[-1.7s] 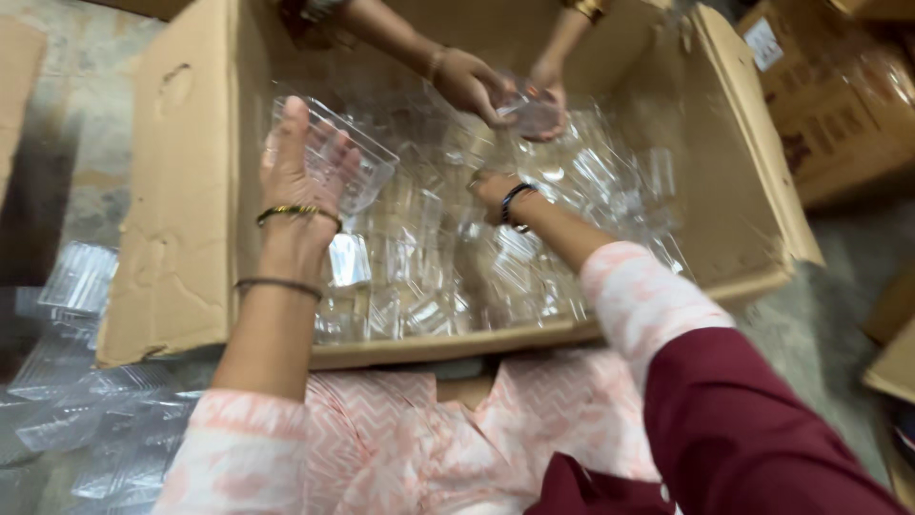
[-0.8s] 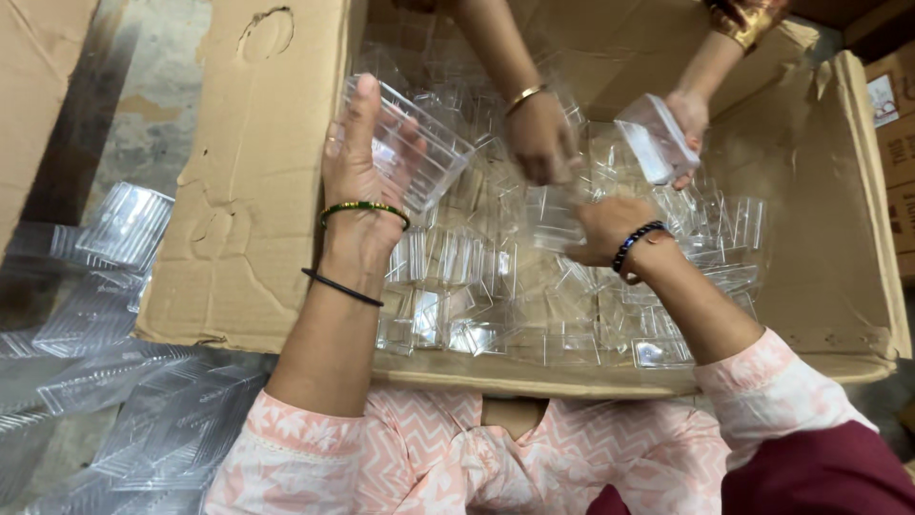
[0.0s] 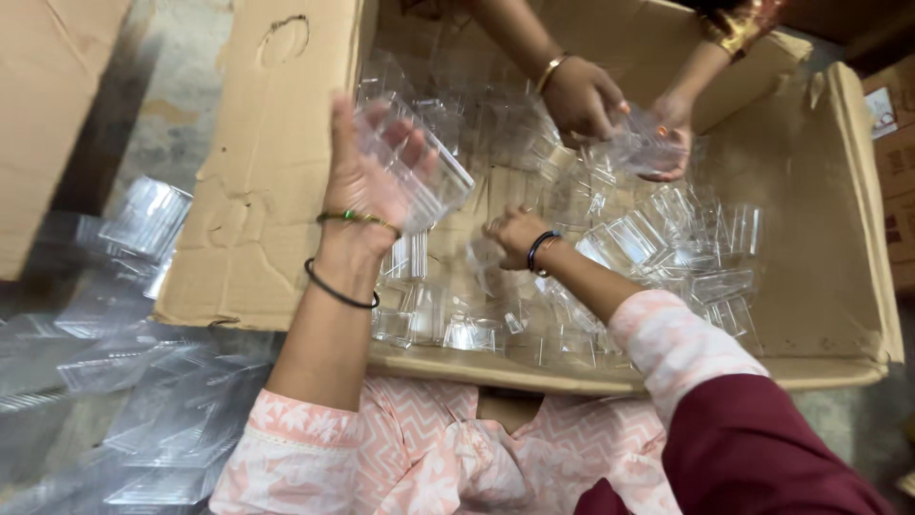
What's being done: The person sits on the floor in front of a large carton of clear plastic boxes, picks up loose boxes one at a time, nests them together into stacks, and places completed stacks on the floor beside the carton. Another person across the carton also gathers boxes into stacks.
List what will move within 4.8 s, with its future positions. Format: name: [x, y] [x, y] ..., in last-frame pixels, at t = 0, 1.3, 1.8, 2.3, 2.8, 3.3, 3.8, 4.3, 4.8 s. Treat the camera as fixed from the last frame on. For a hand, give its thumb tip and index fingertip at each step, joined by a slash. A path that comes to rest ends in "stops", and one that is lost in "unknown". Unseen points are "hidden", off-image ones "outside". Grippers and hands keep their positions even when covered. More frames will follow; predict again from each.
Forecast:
stack of nested clear plastic boxes: [412, 164] outside [450, 486] outside outside outside [495, 511] outside outside
clear plastic box: [489, 265] outside outside outside [597, 499] [694, 501] outside outside outside
left hand: [332, 105]/[375, 109] outside/[507, 499] [431, 436]/[455, 414] outside/[470, 488] [447, 480]/[468, 479] [538, 494]/[538, 480] [527, 436]/[532, 441] outside/[570, 501] outside/[523, 491]
right hand: [500, 262]/[490, 230] outside outside outside outside/[604, 454] [707, 512]/[690, 459] outside outside outside

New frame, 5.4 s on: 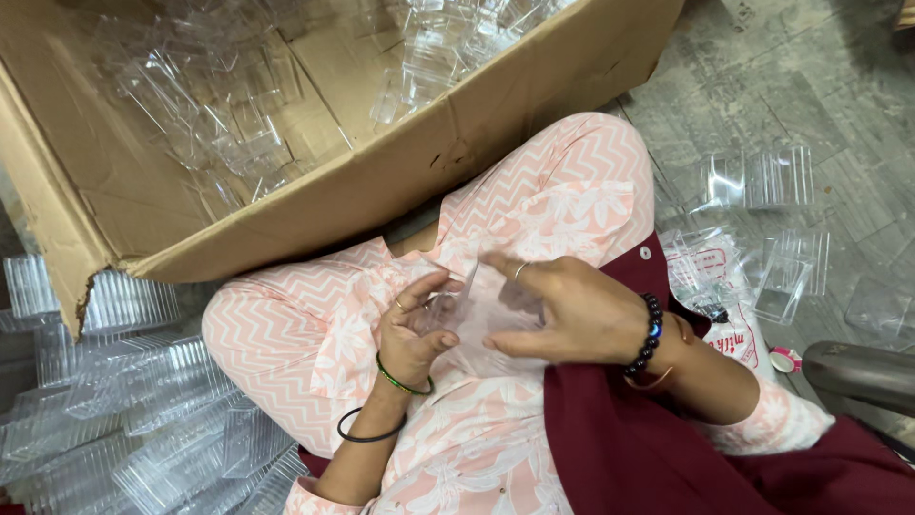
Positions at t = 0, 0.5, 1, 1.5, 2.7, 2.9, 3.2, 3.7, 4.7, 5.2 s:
stack of nested clear plastic boxes: [443, 315] [458, 310] [435, 318] [367, 331] [325, 342] [326, 340] [321, 335] [345, 306] [418, 262] [408, 277]
clear plastic box: hidden hidden hidden hidden [290, 172] [293, 171] [313, 152] [261, 44] [461, 187] [387, 251]
left hand: [454, 338]/[438, 272] [456, 345]/[439, 275] [416, 354]/[389, 283] [319, 332]/[342, 288] [265, 350]/[311, 315] [264, 347]/[309, 311] [261, 341]/[308, 305] [324, 287]/[319, 263] [406, 311]/[384, 256] [414, 296]/[403, 245]
right hand: [503, 350]/[486, 262] [455, 336]/[455, 261] [473, 307]/[454, 274] [357, 197]/[341, 177] [335, 117]/[312, 96] [328, 157]/[295, 173] [363, 139]/[338, 161] [339, 103]/[300, 61] [452, 287]/[400, 150] [403, 282]/[322, 191]

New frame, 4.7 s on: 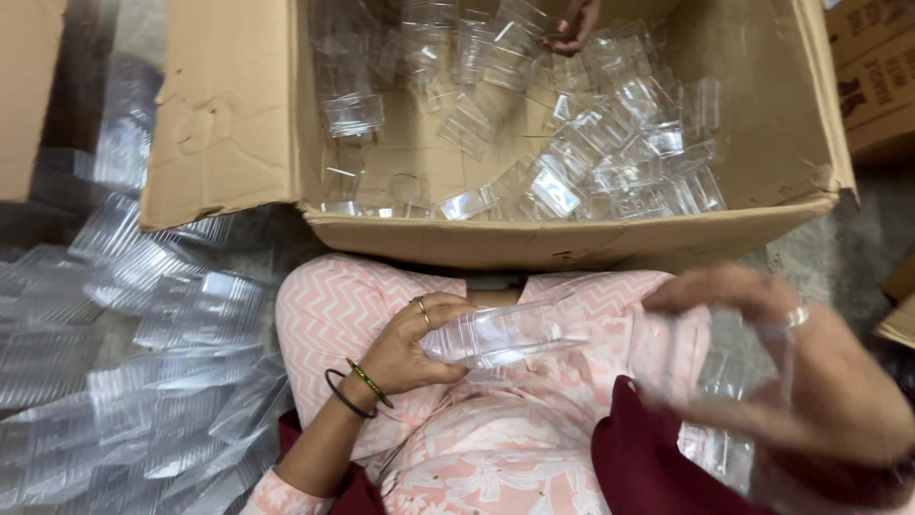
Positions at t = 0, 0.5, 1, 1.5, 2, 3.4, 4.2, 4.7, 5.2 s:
stack of nested clear plastic boxes: [497, 335] [483, 343] [483, 339] [530, 338] [473, 325] [280, 365] [467, 376] [529, 353] [540, 342]
clear plastic box: [703, 358] [529, 332] [501, 291] hidden hidden hidden hidden hidden hidden
left hand: [461, 370]/[472, 314] [483, 363]/[490, 313] [471, 339]/[471, 309] [524, 289]/[512, 259] [432, 255]/[468, 242] [259, 302]/[314, 263] [448, 319]/[486, 284] [431, 330]/[489, 328] [474, 340]/[478, 304]
right hand: [626, 412]/[638, 290] [526, 364]/[502, 257] [497, 332]/[485, 231] [543, 316]/[529, 250] [597, 222]/[560, 219] [400, 131]/[385, 118] [574, 376]/[567, 380] [572, 341]/[585, 344] [590, 377]/[601, 305]

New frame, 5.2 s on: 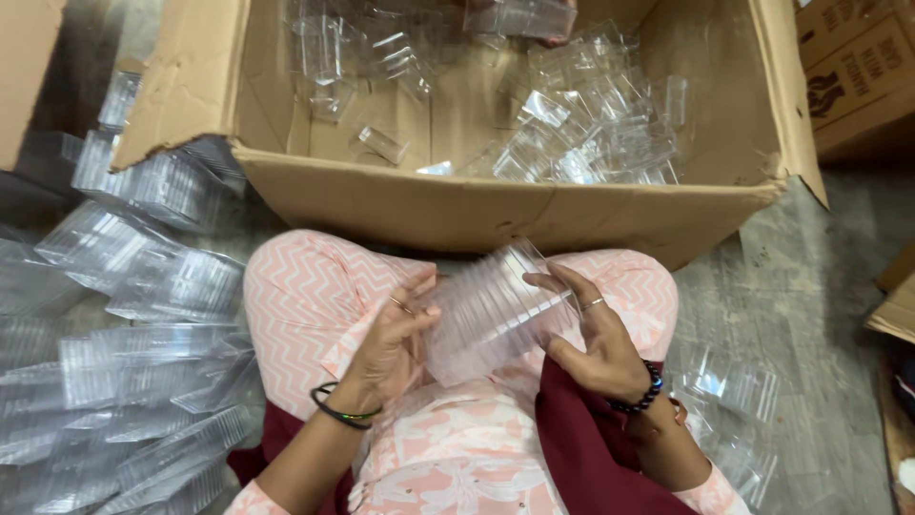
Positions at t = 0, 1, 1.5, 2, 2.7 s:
stack of nested clear plastic boxes: [493, 312] [489, 358] [488, 351] [490, 350] [404, 352]
left hand: [429, 311]/[439, 281] [445, 348]/[449, 320] [439, 339]/[447, 316] [442, 344]/[444, 317] [372, 416]/[331, 332]
right hand: [539, 344]/[548, 271] [566, 385]/[571, 349] [544, 385]/[564, 340] [528, 397]/[569, 335] [424, 310]/[383, 282]

